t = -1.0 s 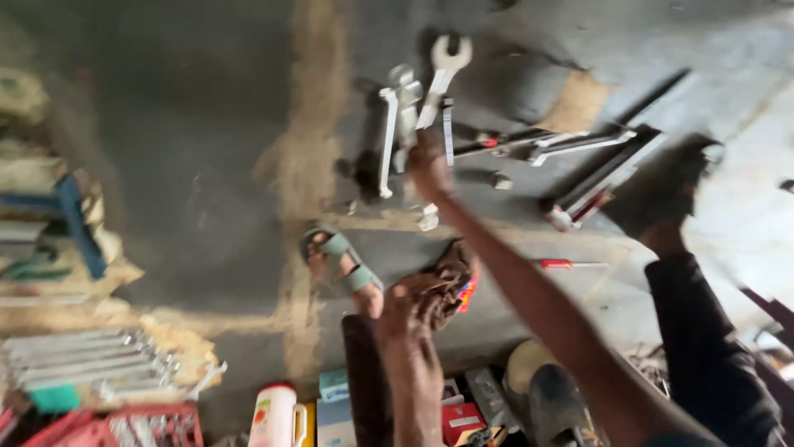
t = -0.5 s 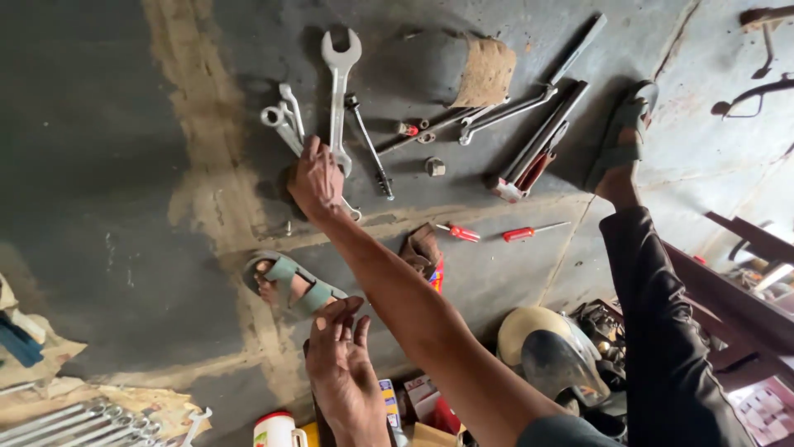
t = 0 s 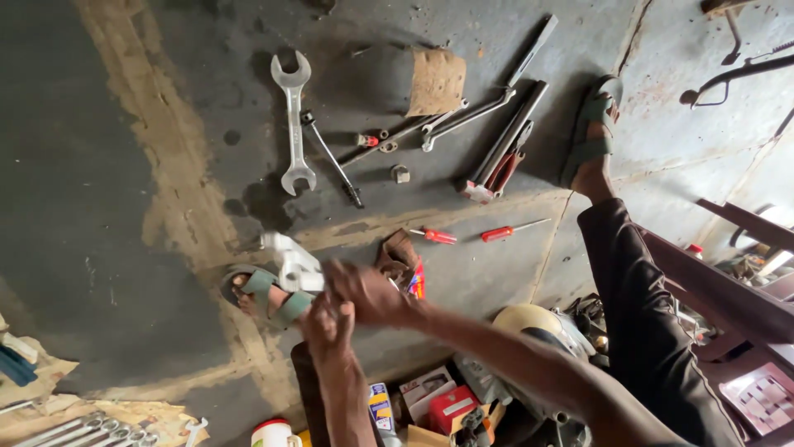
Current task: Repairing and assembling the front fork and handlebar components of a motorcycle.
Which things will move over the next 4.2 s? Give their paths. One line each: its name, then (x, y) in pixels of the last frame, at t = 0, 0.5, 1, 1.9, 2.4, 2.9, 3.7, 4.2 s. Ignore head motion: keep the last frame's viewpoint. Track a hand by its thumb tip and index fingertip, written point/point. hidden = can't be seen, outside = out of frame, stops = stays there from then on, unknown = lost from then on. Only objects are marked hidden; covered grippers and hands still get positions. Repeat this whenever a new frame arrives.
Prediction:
bunch of silver ring spanners: (310, 271) (366, 333) (360, 329) (376, 328) (384, 330) (350, 352) (366, 346) (371, 359)
long silver offset ring spanner: (469, 119) (469, 119) (505, 169) (533, 200) (448, 346) (369, 428) hidden hidden
red-handled pliers: (510, 160) (510, 160) (507, 166) (526, 190) (405, 314) (362, 349) (384, 365) (395, 384)
left hand: (330, 312)/(315, 297) (343, 298)/(361, 320) (339, 303)/(364, 314) (359, 297)/(376, 309) (382, 315)/(392, 313) (344, 343)/(354, 330) (377, 332)/(374, 336) (376, 342)/(380, 353)
right hand: (332, 285)/(328, 263) (473, 216)/(468, 212) (487, 166)/(493, 168) (525, 205)/(526, 203) (450, 339)/(440, 335) (381, 404)/(376, 392) (404, 387)/(394, 350) (419, 101)/(426, 89)

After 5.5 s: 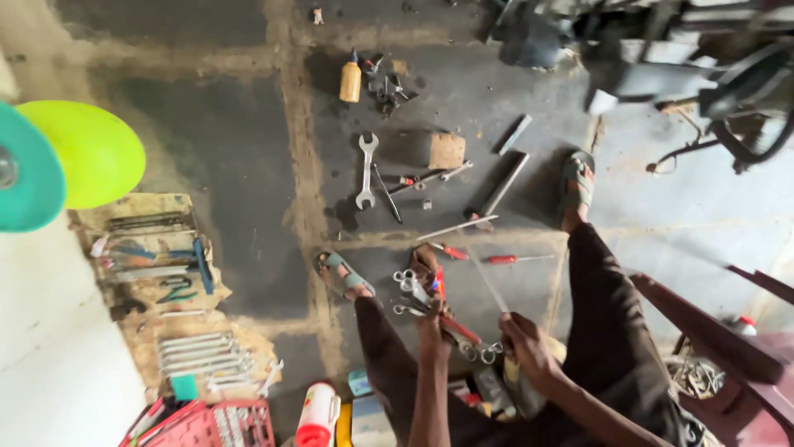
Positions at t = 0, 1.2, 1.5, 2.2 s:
bunch of silver ring spanners: (431, 313) (447, 293) (421, 307) (402, 291)
red-handled pliers: (453, 325) (475, 312) hidden hidden
T-handle socket wrench: (484, 273) (444, 269) (422, 287) (404, 269)
metal-handled hammer: (501, 189) (501, 189) (517, 132) (508, 205)
left hand: (437, 297)/(432, 295) (456, 284)/(450, 283) (436, 303)/(436, 305) (426, 275)/(429, 275)
right hand: (509, 314)/(505, 329) (524, 180)/(515, 167) (500, 184)/(496, 179) (491, 231)/(509, 233)

